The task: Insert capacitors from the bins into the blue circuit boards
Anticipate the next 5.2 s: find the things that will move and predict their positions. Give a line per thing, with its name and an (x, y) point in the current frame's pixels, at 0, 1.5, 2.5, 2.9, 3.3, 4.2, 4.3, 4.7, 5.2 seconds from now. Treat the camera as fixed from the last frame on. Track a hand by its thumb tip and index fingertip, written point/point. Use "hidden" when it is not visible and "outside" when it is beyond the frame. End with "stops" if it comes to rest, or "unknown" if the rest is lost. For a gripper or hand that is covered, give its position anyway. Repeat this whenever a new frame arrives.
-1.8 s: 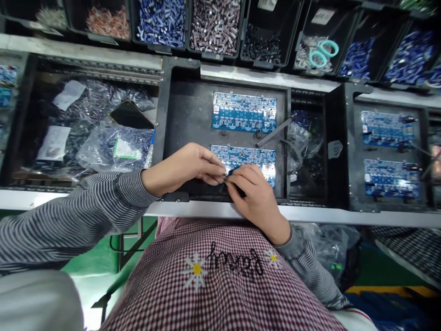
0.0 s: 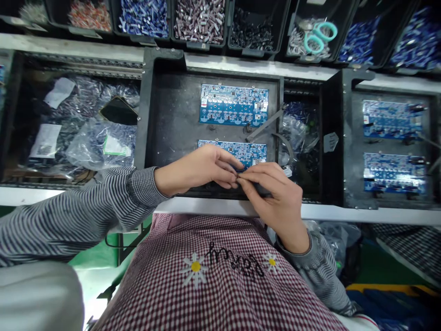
bunch of small dark capacitors: (237, 177) hidden (220, 135) hidden hidden hidden hidden (228, 120) hidden
left hand: (241, 181)/(248, 173) (251, 149)/(257, 152) (225, 137)/(234, 129) (205, 124)/(209, 127) (206, 121)/(210, 125) (219, 126)/(223, 126) (220, 123)/(223, 125) (229, 121)/(233, 118) (241, 122)/(243, 121)
right hand: (247, 183)/(240, 179) (269, 146)/(262, 140) (226, 141)/(218, 136) (213, 109)/(210, 116) (214, 111)/(211, 118) (232, 113)/(229, 120) (233, 112)/(229, 119) (235, 117)/(229, 121) (251, 111)/(251, 121)

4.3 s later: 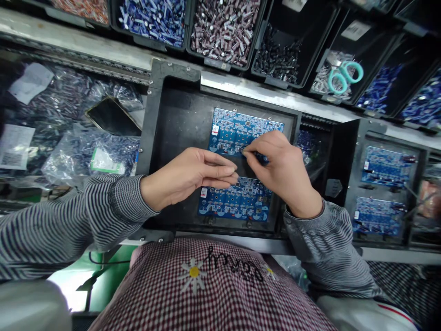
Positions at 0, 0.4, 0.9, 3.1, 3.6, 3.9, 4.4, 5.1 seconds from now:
bunch of blue capacitors: hidden hidden hidden outside (231, 189) (221, 220) (213, 216) (218, 212)
left hand: (238, 171)/(240, 170) (247, 167)/(251, 164) (260, 171)/(260, 165) outside (236, 193)/(235, 196) (227, 219)/(219, 230) (215, 216)/(206, 217) (222, 213)/(225, 219)
right hand: (250, 153)/(244, 158) (257, 170)/(248, 170) (269, 153)/(266, 160) (291, 118)/(286, 124) (268, 187)/(255, 177) (234, 228)/(225, 224) (222, 221)/(215, 219) (238, 228)/(231, 226)

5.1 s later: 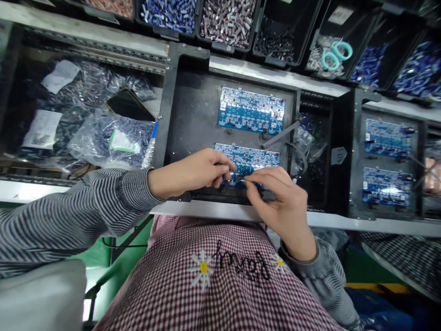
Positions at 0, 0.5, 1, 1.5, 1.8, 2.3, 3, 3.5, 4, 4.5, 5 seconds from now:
bunch of blue capacitors: (229, 172) (236, 178) (247, 179) (245, 176) (244, 174) (235, 139) (228, 115) (238, 115) (237, 113) hidden hidden
left hand: (234, 171)/(237, 179) (240, 179)/(242, 184) (248, 179)/(257, 181) (248, 177)/(249, 183) (249, 172)/(248, 182) (236, 137)/(245, 140) (228, 114)/(232, 118) (242, 115)/(240, 120) (239, 108)/(241, 120) (204, 2)/outside outside
right hand: (249, 186)/(243, 183) (255, 185)/(247, 183) (265, 191)/(261, 186) (271, 187)/(265, 185) (273, 187)/(262, 181) (248, 118)/(238, 120) (240, 111)/(229, 117) (260, 116)/(254, 120) (259, 115)/(248, 117) (272, 104)/(266, 95) (289, 111)/(284, 109)

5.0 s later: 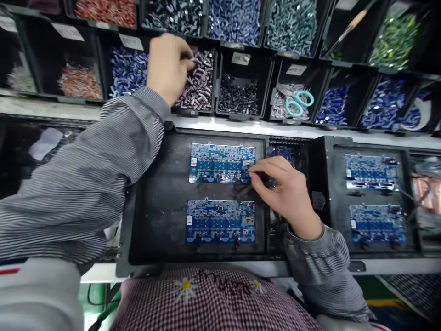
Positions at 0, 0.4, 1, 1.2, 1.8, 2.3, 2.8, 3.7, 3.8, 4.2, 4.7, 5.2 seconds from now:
bunch of brown capacitors: (191, 63) (221, 134) (237, 163) (233, 162) (233, 154) (233, 155) (235, 158) (234, 157) (234, 158) (235, 200) (232, 206) hidden
left hand: (200, 65)/(200, 61) (226, 123)/(237, 127) (241, 167)/(245, 171) (236, 164)/(240, 166) (238, 155)/(236, 159) (236, 157)/(239, 159) (239, 161)/(241, 156) (237, 157)/(239, 161) (238, 158)/(240, 163) (238, 199)/(243, 201) (233, 207)/(243, 203) (225, 103)/(236, 87)
right hand: (254, 176)/(249, 174) (247, 177)/(242, 180) (247, 168)/(239, 164) (246, 163)/(234, 161) (248, 150)/(241, 150) (248, 151)/(241, 152) (253, 153)/(248, 153) (249, 153)/(243, 155) (249, 156)/(242, 156) (249, 215)/(245, 214) (247, 216)/(243, 213) (273, 202)/(271, 199)

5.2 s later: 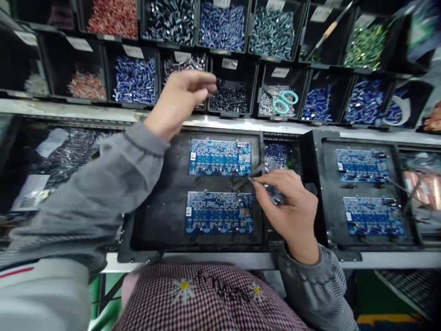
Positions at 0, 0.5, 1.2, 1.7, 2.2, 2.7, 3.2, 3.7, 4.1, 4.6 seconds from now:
bunch of black capacitors: hidden hidden (249, 162) (236, 200) (237, 202) (238, 200) hidden hidden hidden hidden
right hand: (258, 188)/(255, 184) (255, 205)/(249, 202) (252, 204)/(245, 205) (247, 205)/(240, 203) (254, 202)/(245, 200) (252, 204)/(242, 201) (258, 142)/(250, 140) (250, 140)/(244, 145) (248, 140)/(240, 145) (249, 137)/(246, 142)

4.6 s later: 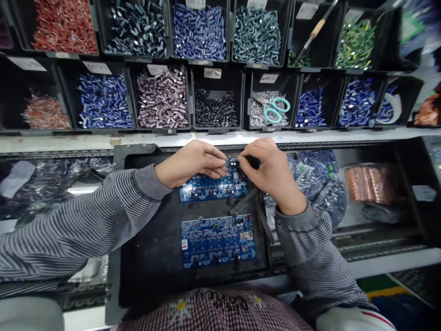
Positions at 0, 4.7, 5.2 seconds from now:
left hand: (231, 164)/(231, 164) (193, 237)/(205, 212) unknown

